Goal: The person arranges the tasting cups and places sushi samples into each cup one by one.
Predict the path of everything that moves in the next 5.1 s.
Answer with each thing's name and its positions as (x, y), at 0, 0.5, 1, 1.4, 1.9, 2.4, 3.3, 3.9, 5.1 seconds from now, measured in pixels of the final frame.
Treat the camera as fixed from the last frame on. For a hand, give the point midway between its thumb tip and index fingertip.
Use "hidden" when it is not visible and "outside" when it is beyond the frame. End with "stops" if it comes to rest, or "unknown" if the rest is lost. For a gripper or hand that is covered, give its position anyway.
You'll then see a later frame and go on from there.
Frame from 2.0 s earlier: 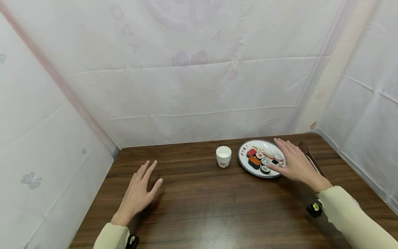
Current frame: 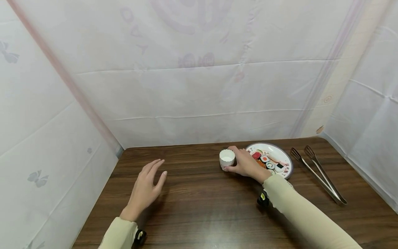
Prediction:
stack of white paper cups: (227, 160) (226, 162) (224, 164) (225, 166) (225, 166) (225, 166) (225, 171) (225, 166) (229, 167)
white paper cup: hidden hidden hidden hidden hidden hidden (225, 159) (202, 151) (158, 163)
left hand: (160, 168) (177, 166) (202, 162) (216, 166) (218, 169) (218, 169) (218, 163) (195, 157) (152, 167)
right hand: (222, 159) (221, 162) (219, 165) (219, 167) (219, 167) (219, 167) (219, 166) (219, 167) (223, 168)

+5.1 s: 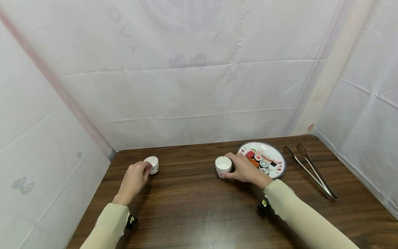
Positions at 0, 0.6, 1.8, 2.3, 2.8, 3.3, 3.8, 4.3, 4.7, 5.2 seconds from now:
left hand: (145, 169) (145, 172) (168, 161) (189, 161) (208, 166) (218, 169) (219, 173) (218, 172) (218, 172) (218, 168)

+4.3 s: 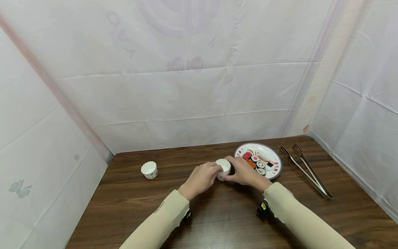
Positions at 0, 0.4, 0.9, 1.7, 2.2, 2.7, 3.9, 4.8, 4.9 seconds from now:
white paper cup: hidden hidden (223, 164) (210, 154) (195, 157) (183, 159) (178, 165) stops
left hand: (216, 173) (216, 173) (215, 169) (203, 160) (188, 162) (177, 164) (172, 170) stops

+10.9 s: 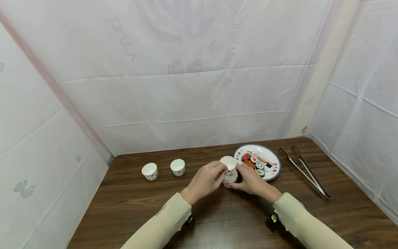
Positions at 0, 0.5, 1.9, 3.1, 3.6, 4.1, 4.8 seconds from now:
white paper cup: (228, 165) (217, 160) (205, 162) stops
left hand: (221, 172) (211, 166) (200, 167) (201, 169) (201, 169) (205, 165) (215, 172)

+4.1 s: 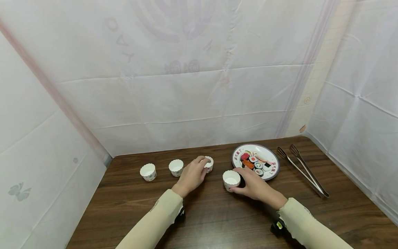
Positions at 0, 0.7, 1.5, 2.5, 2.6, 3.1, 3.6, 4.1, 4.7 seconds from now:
left hand: (204, 166) (214, 172) (226, 183) (227, 187) (226, 187) (225, 186) (224, 186) (224, 186) (223, 181)

